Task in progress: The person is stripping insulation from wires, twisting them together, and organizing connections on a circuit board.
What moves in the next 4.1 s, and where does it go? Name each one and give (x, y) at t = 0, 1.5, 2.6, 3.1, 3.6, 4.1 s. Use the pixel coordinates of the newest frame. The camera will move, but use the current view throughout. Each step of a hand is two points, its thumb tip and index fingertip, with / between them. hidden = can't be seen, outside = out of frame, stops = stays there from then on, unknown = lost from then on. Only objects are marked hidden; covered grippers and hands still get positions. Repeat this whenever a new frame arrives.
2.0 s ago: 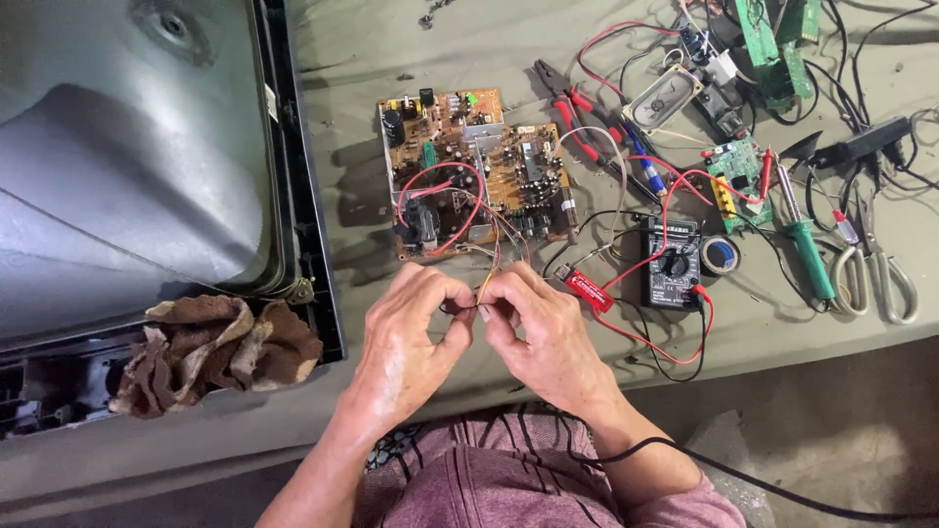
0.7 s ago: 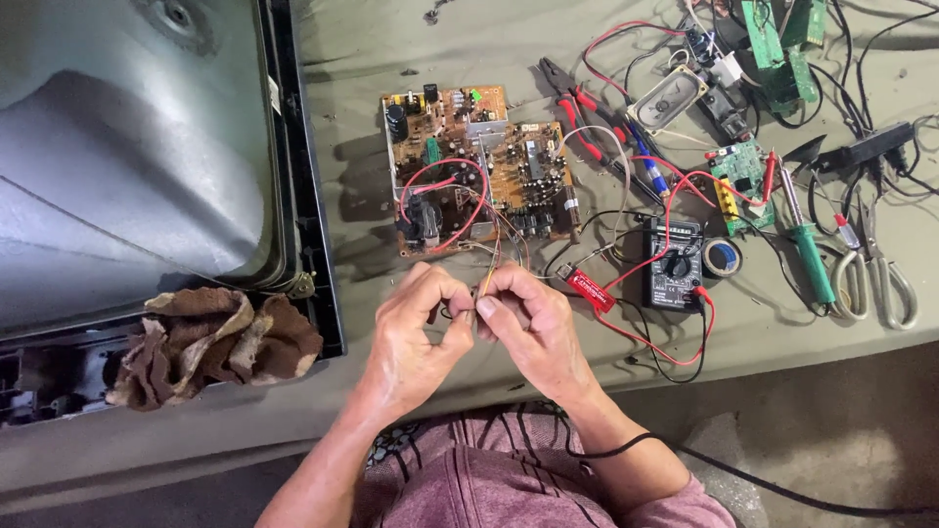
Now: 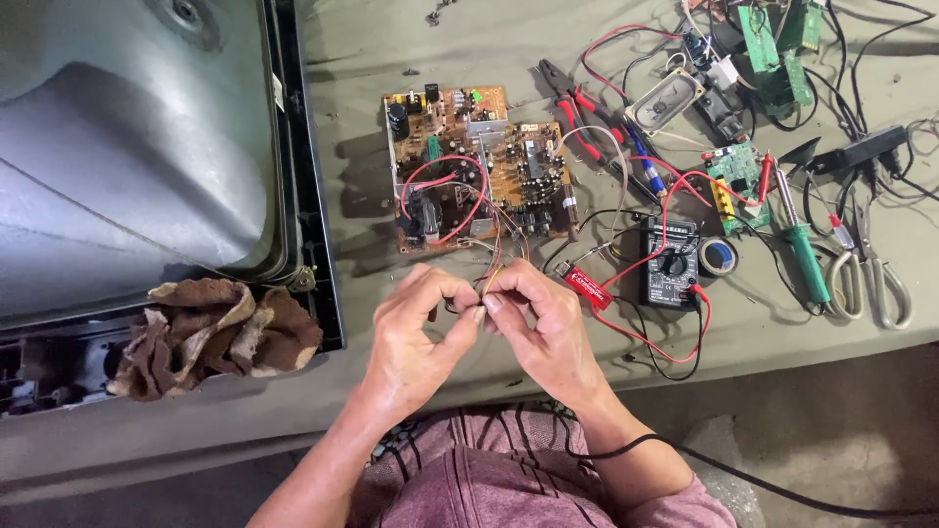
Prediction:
bundle of thin colored wires: (490, 277) (488, 274) (478, 275) (474, 275) (469, 275) (480, 280)
left hand: (477, 303)/(472, 308) (462, 296)/(459, 297) (455, 301)/(455, 300) (460, 298)/(466, 306) stops
right hand: (492, 295)/(490, 306) (493, 288)/(481, 296) (484, 289)/(470, 292) (494, 293)/(474, 303) (488, 284)/(463, 290) (505, 281)/(483, 283)

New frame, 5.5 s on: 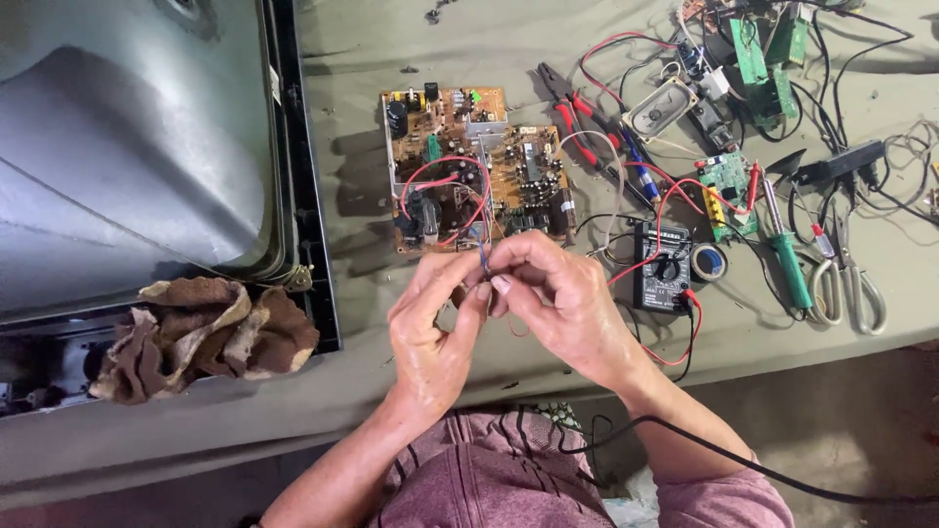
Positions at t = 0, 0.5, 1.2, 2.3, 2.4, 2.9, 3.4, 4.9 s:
bundle of thin colored wires: (486, 264) (490, 263) (479, 258) (465, 269) (467, 272) (495, 268) (473, 287) (438, 289)
left hand: (478, 284)/(483, 250) (487, 281)/(492, 255) (496, 288)/(496, 292) (476, 301)/(471, 313) (479, 306)/(474, 313) (479, 313)/(474, 314) (448, 310)/(446, 312) (388, 299)/(391, 296)
right hand: (502, 279)/(488, 270) (506, 280)/(492, 277) (500, 268)/(486, 271) (487, 284)/(487, 285) (487, 284)/(488, 289) (508, 292)/(508, 302) (703, 258)/(699, 250) (841, 286)/(867, 292)

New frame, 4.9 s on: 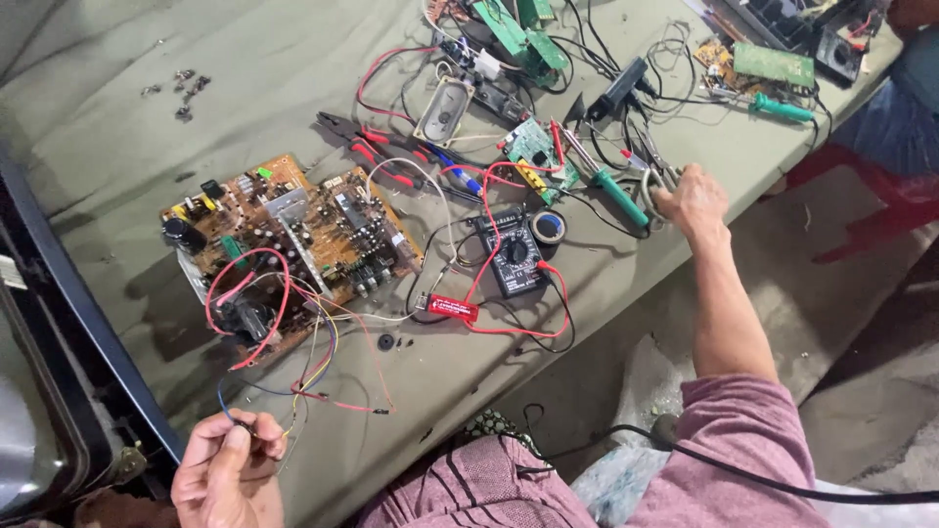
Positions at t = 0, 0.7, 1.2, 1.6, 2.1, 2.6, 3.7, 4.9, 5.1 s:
bundle of thin colored wires: (293, 389) (286, 369) (269, 378) (259, 378) stops
metal scissors with pale handles: (659, 173) (608, 169) (384, 372) (367, 385) (363, 382) (355, 383) (355, 393) stops
left hand: (239, 430)/(240, 425) (282, 403)/(271, 393) (274, 405)/(273, 397) (269, 418)/(277, 413) (269, 414)/(274, 429) (265, 415)/(271, 425) (262, 425)/(267, 433) (262, 430)/(267, 444) (261, 430)/(265, 445)
right hand: (666, 190)/(686, 186) (629, 216)/(573, 187) (406, 404)/(404, 360) (391, 440)/(394, 356) (395, 431)/(390, 352) (391, 429)/(380, 349) (391, 422)/(385, 360) (393, 413)/(382, 360) (393, 412)/(382, 360)

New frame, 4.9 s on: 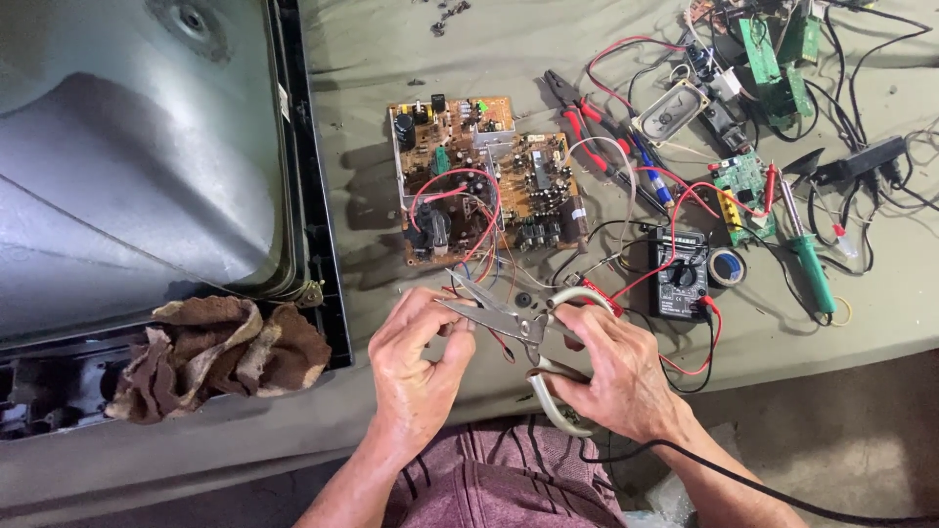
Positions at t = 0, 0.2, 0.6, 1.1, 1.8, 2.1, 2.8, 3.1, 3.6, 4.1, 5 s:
bundle of thin colored wires: (472, 277) (472, 277) (470, 276) (470, 287) (448, 290) (455, 289) (459, 291) (461, 290) stops
metal scissors with pale handles: (533, 331) (532, 331) (532, 331) (556, 309) (557, 247) (600, 241) (736, 246) (764, 246) (751, 250) stops
left hand: (461, 322)/(460, 336) (459, 322)/(458, 335) (462, 318)/(462, 332) (456, 316)/(465, 312) (418, 319)/(423, 311) (426, 322)/(431, 318) (437, 322)/(432, 331) (446, 323)/(441, 327) (452, 324)/(454, 318) (441, 325)/(446, 319) (452, 318)/(450, 326)
right hand: (541, 366)/(558, 315) (539, 366)/(557, 316) (534, 366)/(557, 317) (546, 346)/(567, 298) (554, 266)/(584, 251) (596, 263)/(628, 252) (727, 249)/(754, 247) (752, 253)/(781, 255) (607, 266)/(604, 250) (464, 318)/(460, 317) (468, 320)/(470, 313)

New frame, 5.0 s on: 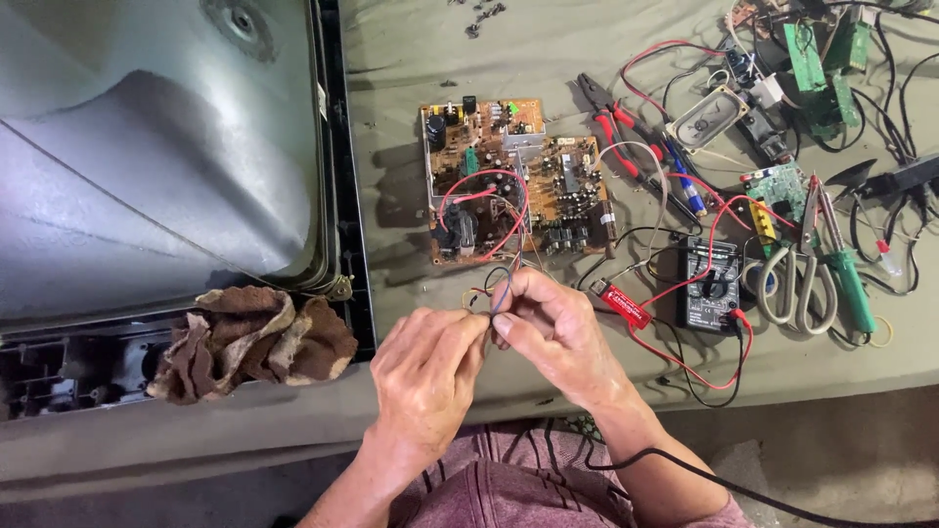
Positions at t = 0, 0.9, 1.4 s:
right hand: (498, 319)/(500, 313) (503, 325)/(498, 318) (498, 322)/(476, 310)

